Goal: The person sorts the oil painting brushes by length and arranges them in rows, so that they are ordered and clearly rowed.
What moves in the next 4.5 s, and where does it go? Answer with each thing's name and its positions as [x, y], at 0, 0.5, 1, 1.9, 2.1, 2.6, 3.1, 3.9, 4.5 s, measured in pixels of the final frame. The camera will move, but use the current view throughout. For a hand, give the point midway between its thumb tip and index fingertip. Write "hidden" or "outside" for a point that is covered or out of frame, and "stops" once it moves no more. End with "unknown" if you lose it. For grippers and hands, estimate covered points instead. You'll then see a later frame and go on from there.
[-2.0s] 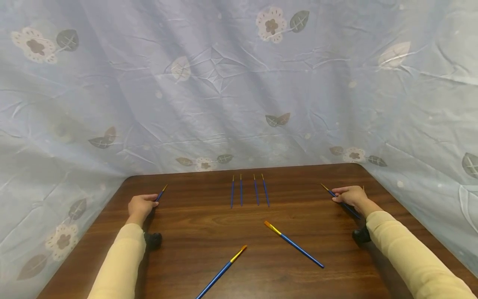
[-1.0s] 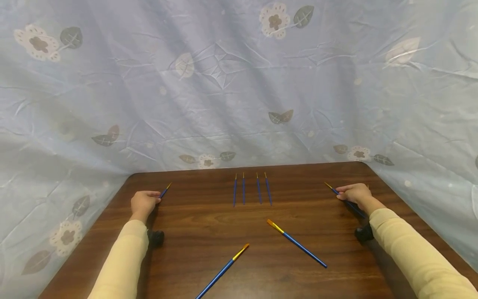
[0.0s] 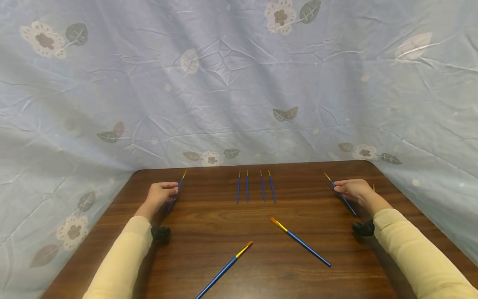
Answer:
thin blue paintbrush: [177, 191] [188, 189] [203, 189] [225, 185] stops
thin blue paintbrush: [340, 193] [328, 191] [313, 187] [292, 183] [288, 184] [284, 184] stops
left hand: [178, 187] [189, 185] [202, 184] [224, 180] [226, 181] stops
right hand: [332, 186] [322, 184] [308, 179] [288, 174] [284, 175] [280, 177] [279, 178] stops

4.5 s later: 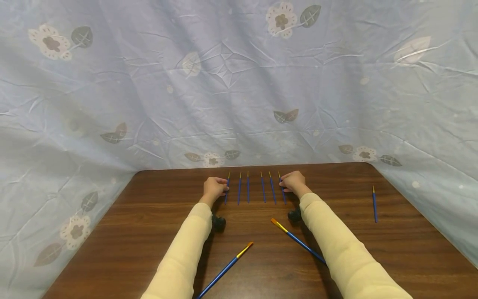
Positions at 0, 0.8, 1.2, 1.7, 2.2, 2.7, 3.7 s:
right hand: [279, 182] [279, 181] [279, 182] [279, 180] [285, 177] [300, 174] [347, 177]

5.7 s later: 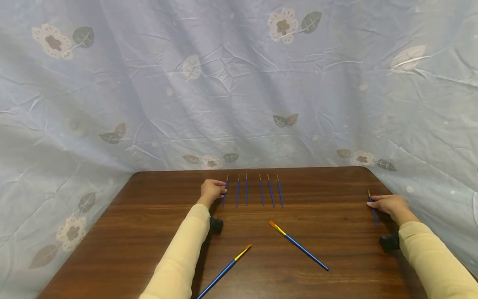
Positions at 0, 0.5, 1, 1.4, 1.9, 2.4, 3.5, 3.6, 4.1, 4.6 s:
thin blue paintbrush: [373, 208] [374, 208] [375, 208] [376, 208] [374, 207] [355, 201] [306, 187] [303, 187] [294, 188] [293, 189]

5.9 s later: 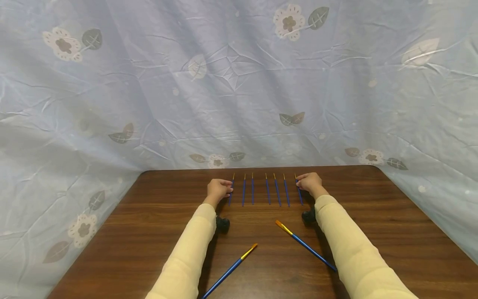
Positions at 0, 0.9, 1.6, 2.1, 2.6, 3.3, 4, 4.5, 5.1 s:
left hand: [232, 187] [232, 186] [233, 185] [231, 187] [234, 198] [238, 231] [240, 255] [240, 260] [242, 261]
right hand: [296, 182] [296, 181] [300, 179] [300, 179] [301, 186] [297, 208] [292, 223] [291, 233] [289, 236]

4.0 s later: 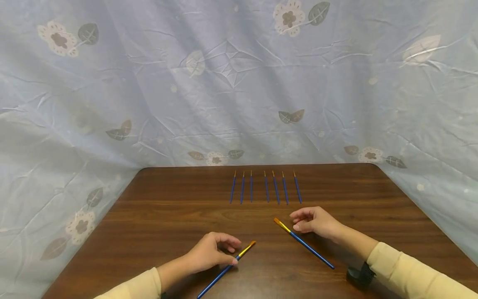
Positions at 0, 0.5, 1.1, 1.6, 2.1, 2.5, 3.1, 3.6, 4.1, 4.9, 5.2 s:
large blue flat paintbrush: [227, 268] [227, 268] [226, 267] [226, 263] [227, 260] [228, 254] [243, 251] [247, 244] [249, 243] [251, 238] [252, 240]
large blue flat paintbrush: [304, 243] [304, 243] [303, 243] [304, 240] [304, 237] [303, 237] [293, 239] [282, 242] [280, 243] [277, 236] [277, 239]
left hand: [238, 253] [238, 258] [240, 259] [240, 257] [239, 253] [238, 244] [248, 233] [249, 226] stops
right hand: [291, 222] [289, 231] [288, 234] [288, 234] [289, 232] [289, 230] [280, 227] [275, 226] [273, 227] stops

